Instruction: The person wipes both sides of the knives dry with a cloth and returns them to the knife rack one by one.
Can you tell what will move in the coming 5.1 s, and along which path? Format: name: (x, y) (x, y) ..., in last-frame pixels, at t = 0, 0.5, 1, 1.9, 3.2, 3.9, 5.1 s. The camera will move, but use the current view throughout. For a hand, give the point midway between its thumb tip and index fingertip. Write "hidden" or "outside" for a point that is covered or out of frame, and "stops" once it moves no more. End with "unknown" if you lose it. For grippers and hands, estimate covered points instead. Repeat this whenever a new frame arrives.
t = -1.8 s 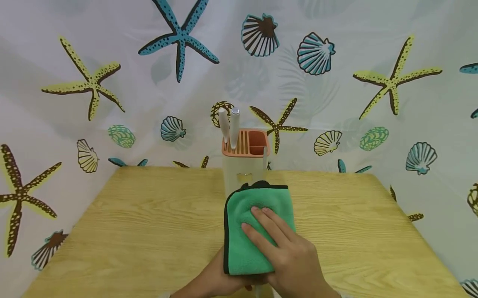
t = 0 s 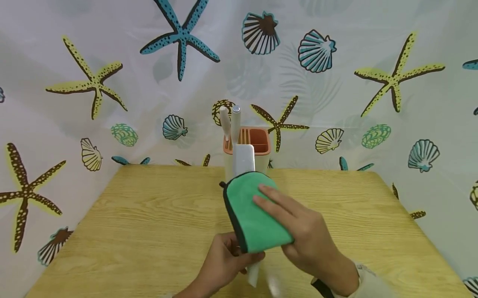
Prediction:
white-handled cleaver knife: (248, 214) (259, 212) (258, 224) (252, 210) (247, 209) (251, 192) (244, 166)
green cloth with black trim: (256, 210) (257, 202) (265, 186) (253, 213) (256, 202) hidden (308, 218)
left hand: (260, 242) (264, 241) (264, 241) (260, 236) (250, 235) (247, 217) (239, 189)
right hand: (273, 205) (262, 203) (269, 193) (262, 212) (266, 199) unknown

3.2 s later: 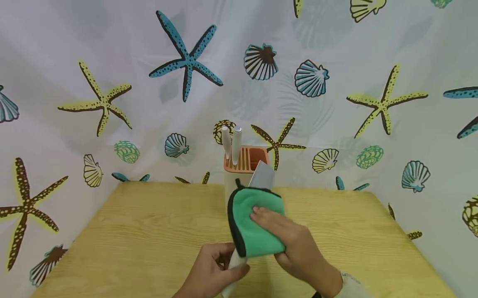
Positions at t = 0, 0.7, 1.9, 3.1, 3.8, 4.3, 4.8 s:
white-handled cleaver knife: (247, 227) (251, 210) (245, 184) (235, 178) (239, 170) (240, 157) (243, 155)
green cloth with black trim: (257, 220) hidden (307, 237) stops
left hand: (250, 254) (247, 236) (239, 207) (231, 197) (242, 162) (253, 141) (249, 141)

